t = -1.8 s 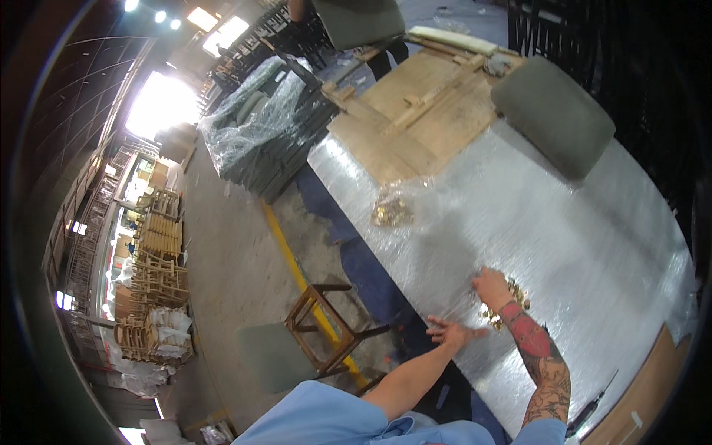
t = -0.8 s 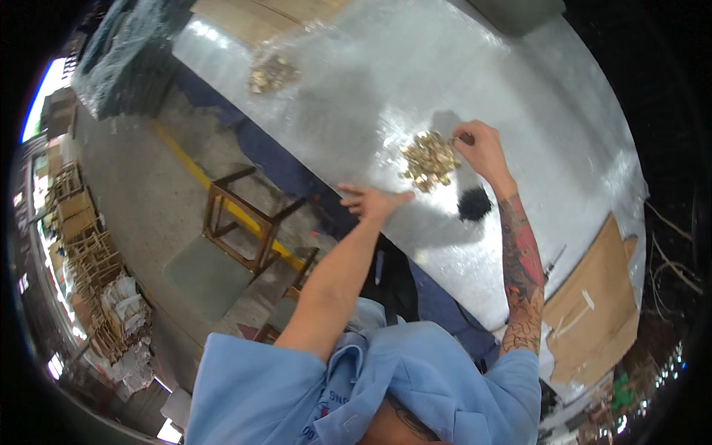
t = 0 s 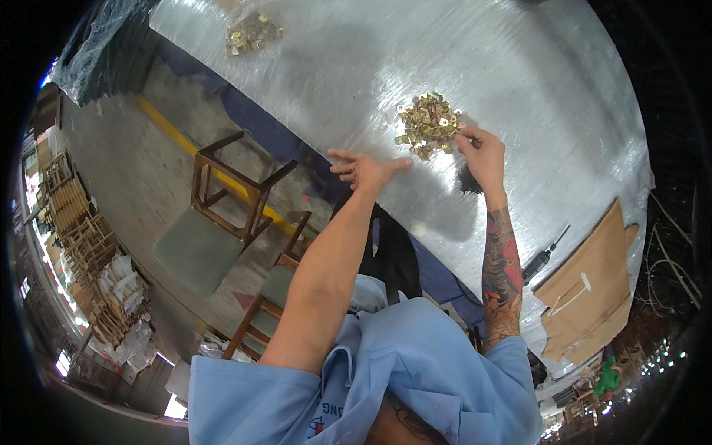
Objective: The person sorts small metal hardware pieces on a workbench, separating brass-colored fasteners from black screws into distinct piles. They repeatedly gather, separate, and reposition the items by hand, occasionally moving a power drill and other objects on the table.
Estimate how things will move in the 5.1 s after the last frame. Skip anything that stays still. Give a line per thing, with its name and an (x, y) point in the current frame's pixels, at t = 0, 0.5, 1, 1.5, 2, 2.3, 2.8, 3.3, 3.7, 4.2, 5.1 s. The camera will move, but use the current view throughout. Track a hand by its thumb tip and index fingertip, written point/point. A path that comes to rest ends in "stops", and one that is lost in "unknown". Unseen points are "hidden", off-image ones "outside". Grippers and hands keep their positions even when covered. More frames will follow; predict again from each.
right hand: (458, 137)/(460, 133) (461, 139)/(461, 134) (445, 140)/(448, 131) (423, 138)/(427, 131) (447, 140)/(449, 136) (423, 141)/(425, 140) (420, 162)/(425, 160) (424, 146)/(424, 148) (411, 160)/(416, 161) (401, 161)/(407, 160) (422, 165)/(433, 156)

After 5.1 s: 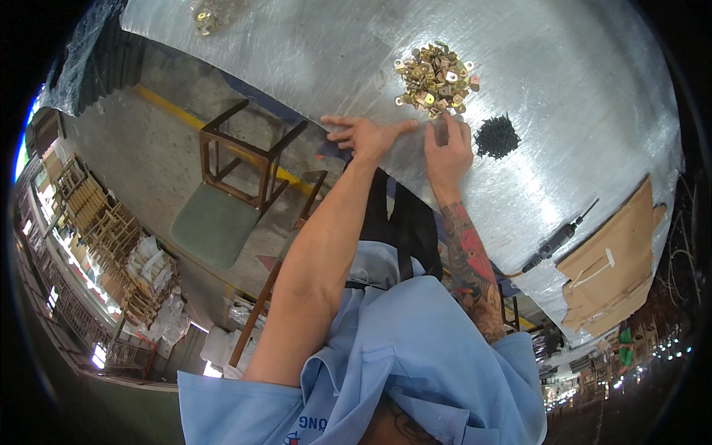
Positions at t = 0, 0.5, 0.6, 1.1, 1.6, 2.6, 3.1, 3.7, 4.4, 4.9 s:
right hand: (432, 125)/(445, 115) (427, 116)/(446, 108) (429, 115)/(446, 108) (431, 125)/(438, 120) (423, 127)/(426, 119) (430, 124)/(439, 110) (427, 120)/(432, 119) (430, 103)/(433, 103) (467, 102)/(475, 95) (459, 100)/(464, 94)

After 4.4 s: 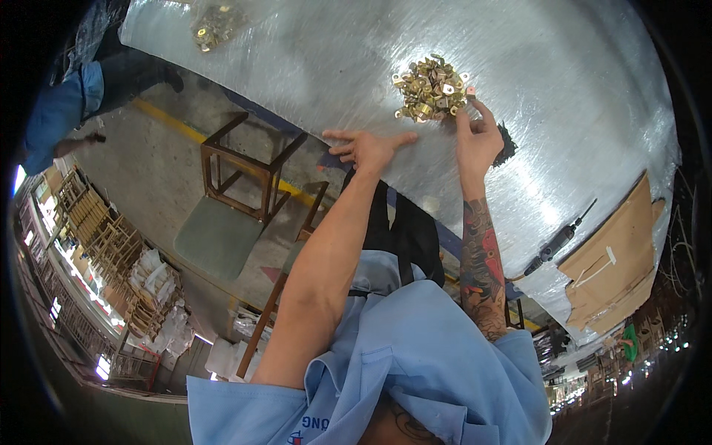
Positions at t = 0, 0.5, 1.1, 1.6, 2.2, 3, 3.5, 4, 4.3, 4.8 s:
small brass brackets: hidden hidden hidden (479, 106) (476, 114) (458, 118) (445, 121) (407, 130) (404, 140) (366, 141)
left hand: (412, 136)/(324, 137) (411, 140)/(324, 135) (414, 133)/(330, 130) (422, 127)/(337, 121) (424, 125)/(338, 120) (402, 128)/(317, 129) (390, 121)/(321, 115) (379, 113)/(325, 115) (381, 129)/(362, 107) (377, 121)/(382, 126)
right hand: (464, 112)/(471, 104) (455, 110)/(461, 104) (440, 105)/(446, 100) (475, 112)/(480, 106) (472, 120)/(482, 112) (446, 125)/(451, 118) (437, 139)/(444, 126) (404, 143)/(412, 139) (403, 148)/(405, 144) (359, 155)/(362, 146)

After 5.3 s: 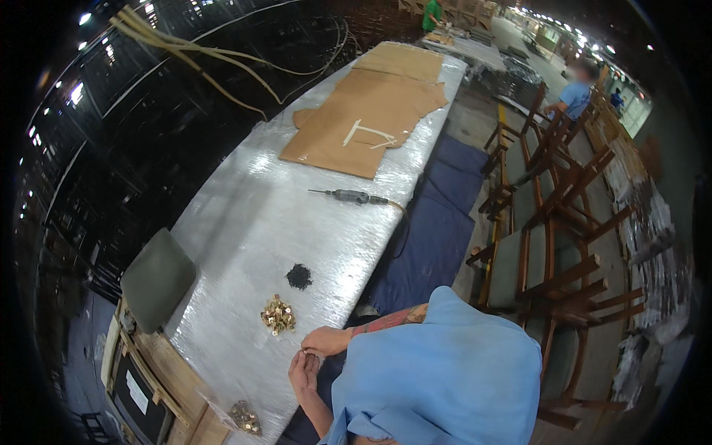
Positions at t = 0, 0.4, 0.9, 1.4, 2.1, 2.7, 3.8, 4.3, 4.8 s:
small brass brackets: (304, 352) (307, 354) (311, 357) (297, 330) (297, 313) hidden hidden hidden hidden
left hand: (299, 352)/(303, 349) (308, 360)/(312, 355) (310, 359)/(316, 355) (294, 335)/(303, 335) (292, 332)/(299, 332) (352, 412)/(359, 414) (198, 408)/(173, 373) (233, 350)/(224, 312) (228, 308)/(231, 293)
right hand: (310, 353)/(308, 350) (314, 355)/(316, 353) (311, 352)/(318, 355) (297, 327)/(300, 332) (292, 309)/(296, 311) (336, 309)/(342, 308) (341, 317)/(342, 315) (347, 317)/(346, 312) (350, 299)/(352, 301)

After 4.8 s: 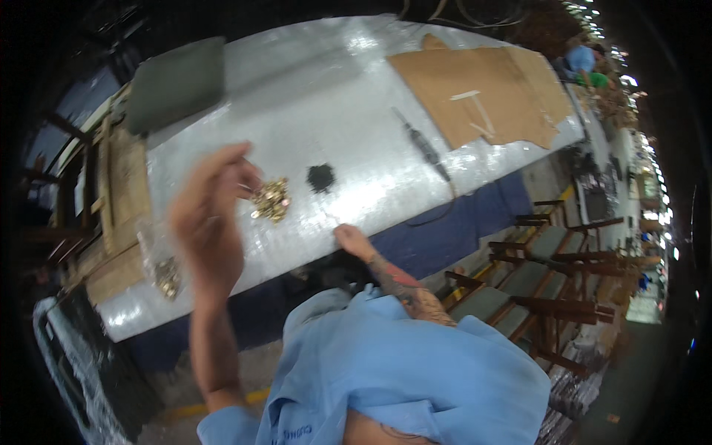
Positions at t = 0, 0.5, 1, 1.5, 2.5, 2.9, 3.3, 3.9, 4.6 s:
left hand: (240, 186)/(259, 169) (377, 275)/(372, 279) (434, 284)/(424, 280) (415, 281)/(403, 277) (391, 283)/(386, 280) (396, 287)/(392, 283) (396, 295)/(391, 291) (465, 361)/(475, 331) (479, 261)/(464, 251)
right hand: (344, 231)/(344, 232) (405, 249)/(409, 255) (452, 274)/(455, 275) (425, 272)/(428, 275) (392, 261)/(388, 256) (400, 272)/(395, 262) (405, 279)/(396, 263) (439, 289)/(427, 274) (468, 283)/(457, 270)

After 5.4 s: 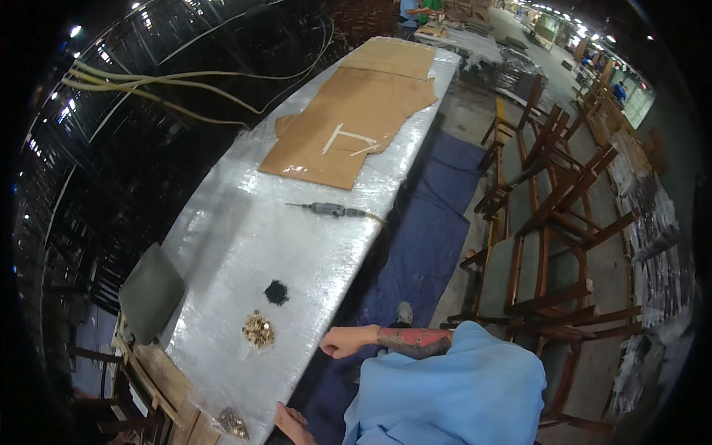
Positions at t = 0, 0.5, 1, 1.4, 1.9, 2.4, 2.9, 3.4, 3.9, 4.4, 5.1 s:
left hand: (278, 404)/(290, 413) outside/(293, 427) outside/(381, 406) unknown
right hand: (335, 352)/(333, 351) (393, 309)/(392, 308) (404, 284)/(401, 283) (356, 347)/(353, 346) (277, 416)/(275, 414) outside (233, 428)/(233, 424) outside outside outside outside

